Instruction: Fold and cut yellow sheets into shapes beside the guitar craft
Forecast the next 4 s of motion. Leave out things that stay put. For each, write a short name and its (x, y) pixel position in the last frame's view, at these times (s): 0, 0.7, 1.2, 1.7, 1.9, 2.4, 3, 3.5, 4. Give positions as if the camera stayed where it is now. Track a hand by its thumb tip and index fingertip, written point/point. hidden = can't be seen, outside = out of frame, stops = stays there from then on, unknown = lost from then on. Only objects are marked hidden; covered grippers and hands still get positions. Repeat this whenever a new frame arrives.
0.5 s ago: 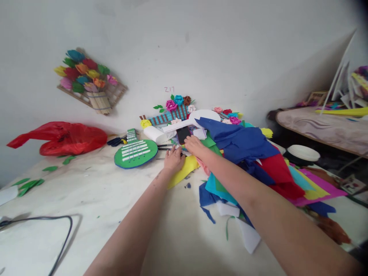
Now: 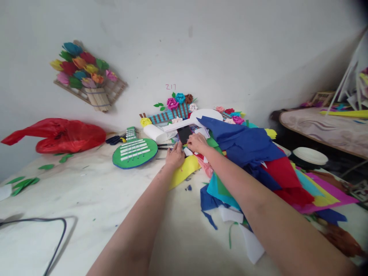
folded yellow crepe paper sheet: (185, 146) (186, 144) (187, 141) (179, 151) (172, 154) (160, 159) (147, 178) stops
yellow paper strip: (185, 170) (185, 170) (185, 170) (185, 170) (185, 170) (185, 170) (180, 189) (210, 197) (225, 191)
pile of colored crepe paper: (246, 155) (246, 155) (246, 155) (246, 155) (246, 155) (246, 155) (246, 155) (247, 155) (254, 153)
left hand: (183, 152)/(182, 143) (184, 151)/(182, 141) (177, 144)/(177, 142) (178, 148)/(179, 147) (171, 152)/(173, 151) (158, 154)/(159, 153) (145, 169)/(146, 167) stops
right hand: (189, 144)/(188, 144) (189, 141)/(188, 142) (190, 137)/(188, 137) (188, 148)/(186, 147) (193, 152)/(189, 147) (196, 154)/(193, 148) (189, 173)/(179, 171) (197, 171)/(201, 170) (209, 165)/(204, 163)

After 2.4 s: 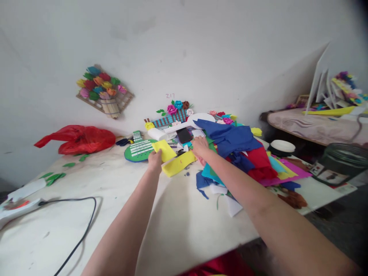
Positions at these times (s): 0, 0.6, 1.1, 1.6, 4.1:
folded yellow crepe paper sheet: (164, 150) (156, 163) (156, 162) stops
yellow paper strip: (179, 163) (180, 170) (203, 177) (215, 174) (200, 162)
left hand: (162, 149)/(163, 149) (152, 161)/(153, 160) (153, 160)/(153, 160) (152, 160)/(153, 160) (148, 159)/(149, 165)
right hand: (193, 148)/(190, 145) (188, 164)/(180, 163) (194, 162)/(197, 162) (203, 157)/(199, 157) (183, 156)/(183, 160)

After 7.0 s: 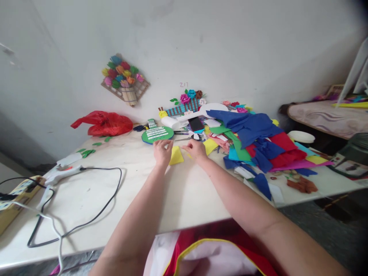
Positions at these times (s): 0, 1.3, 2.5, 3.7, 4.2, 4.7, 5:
left hand: (172, 142)/(172, 143) (180, 150)/(180, 151) (167, 139)/(167, 143) (174, 144)/(168, 146) (177, 144)/(177, 145) stops
right hand: (182, 146)/(189, 149) (183, 147)/(185, 142) (194, 148)/(196, 148) (184, 139)/(185, 142) (182, 143)/(185, 147) (182, 143)/(184, 147) (184, 142)/(186, 140)

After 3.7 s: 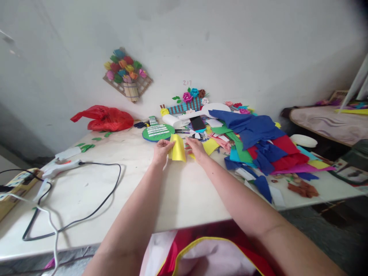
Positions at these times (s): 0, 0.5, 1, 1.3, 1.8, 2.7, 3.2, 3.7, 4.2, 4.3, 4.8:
folded yellow crepe paper sheet: (178, 149) (182, 148) (181, 149) (181, 148) (176, 140) (178, 142) (176, 144) (176, 144) (178, 141) (178, 142) (173, 143)
left hand: (175, 142)/(169, 144) (178, 143)/(178, 143) (180, 143)/(181, 142) (178, 142)/(180, 142) (173, 138)/(178, 139) (167, 139)/(174, 139) (166, 140)/(174, 138) (165, 140)/(173, 138) (162, 141)/(165, 137) stops
right hand: (186, 137)/(187, 140) (183, 142)/(186, 145) (183, 142)/(185, 145) (186, 141)/(187, 139) (176, 150)/(177, 142) (193, 143)/(190, 139) (185, 144)/(185, 140) (190, 140)/(189, 145) (193, 139)/(193, 142) (192, 138)/(193, 141) (187, 143)/(186, 139)

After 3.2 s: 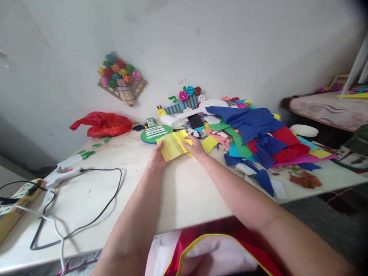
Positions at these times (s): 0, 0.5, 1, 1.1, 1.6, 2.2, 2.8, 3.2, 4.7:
folded yellow crepe paper sheet: (174, 145) (173, 145) (175, 141) (175, 142) (170, 144) (167, 144) (168, 144) (169, 146) (173, 157)
left hand: (164, 142)/(172, 138) (164, 141)/(171, 138) (160, 142)/(163, 138) (161, 142)/(163, 138) (158, 141)/(164, 135) (155, 142)/(162, 136) (155, 142)/(161, 137) (155, 142)/(158, 139) (175, 151)/(175, 152)
right hand: (183, 143)/(184, 139) (188, 139)/(187, 144) (191, 138)/(192, 141) (190, 137)/(191, 140) (186, 143)/(184, 138) (182, 147)/(178, 146) (186, 144)/(181, 143) (186, 145)/(181, 144) (183, 150)/(179, 151)

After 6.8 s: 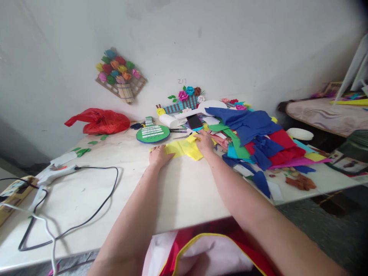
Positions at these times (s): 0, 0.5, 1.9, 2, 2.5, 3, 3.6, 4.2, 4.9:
folded yellow crepe paper sheet: (182, 146) (188, 146) (186, 145) (187, 145) (192, 145) (193, 145) (193, 144) (183, 146) (181, 146)
left hand: (174, 154)/(165, 146) (171, 148)/(164, 145) (153, 146)/(147, 138) (158, 144)/(151, 136) (167, 145)/(166, 142) (166, 150)/(167, 145) (167, 149)/(167, 146) (164, 143)/(160, 143) (162, 138)/(171, 144)
right hand: (199, 139)/(195, 135) (207, 134)/(221, 129) (168, 163)/(165, 156) (167, 163)/(165, 156) (168, 165)/(166, 160) (168, 166)/(165, 161) (176, 148)/(173, 139) (179, 145)/(178, 142) (183, 145)/(180, 140)

